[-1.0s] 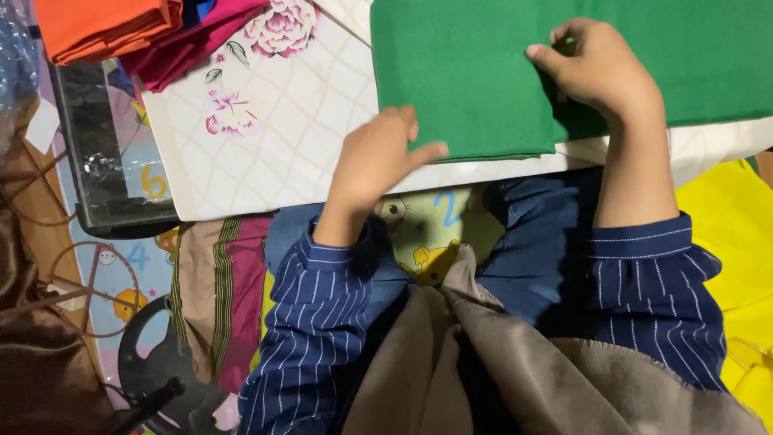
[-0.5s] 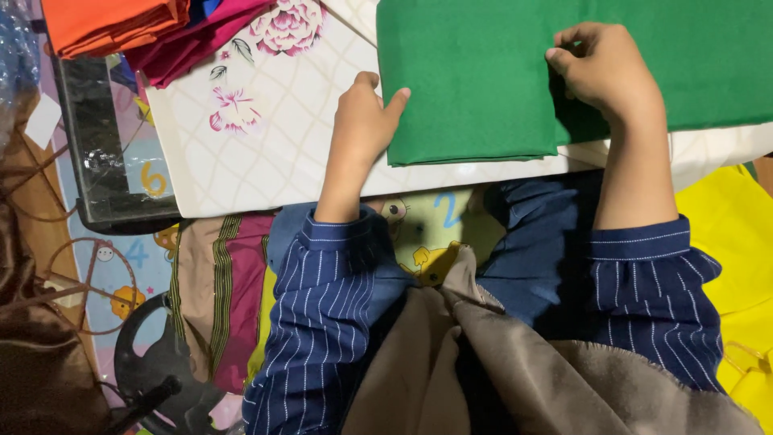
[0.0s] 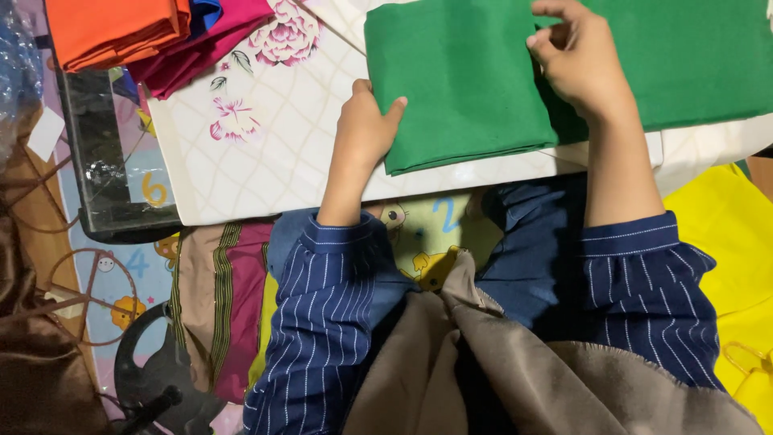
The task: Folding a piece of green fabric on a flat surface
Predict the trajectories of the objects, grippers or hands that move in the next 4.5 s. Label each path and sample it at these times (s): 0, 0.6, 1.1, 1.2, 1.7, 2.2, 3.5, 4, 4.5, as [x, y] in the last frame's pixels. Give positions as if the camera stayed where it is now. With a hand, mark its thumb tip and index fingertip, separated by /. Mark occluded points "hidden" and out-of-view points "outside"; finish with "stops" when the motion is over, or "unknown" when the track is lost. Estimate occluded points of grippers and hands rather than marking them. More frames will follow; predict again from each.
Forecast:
green fabric: [562, 73] [568, 73] [573, 75] [576, 75] [524, 74] [542, 72] [470, 77] [440, 91] [447, 85]
left hand: [398, 103]/[373, 94] [464, 101]/[453, 52] [392, 98]/[353, 71] [395, 102]/[369, 94] [359, 83]/[353, 53] [376, 58]/[379, 28] [424, 104]/[408, 83] [406, 115]/[360, 96] [411, 108]/[360, 81]
right hand: [537, 42]/[535, 12] [471, 87]/[489, 36] [481, 83]/[502, 37] [479, 81]/[502, 37] [448, 101]/[449, 58] [456, 152]/[456, 89] [521, 116]/[553, 116] [501, 91]/[520, 89] [526, 80]/[541, 63]

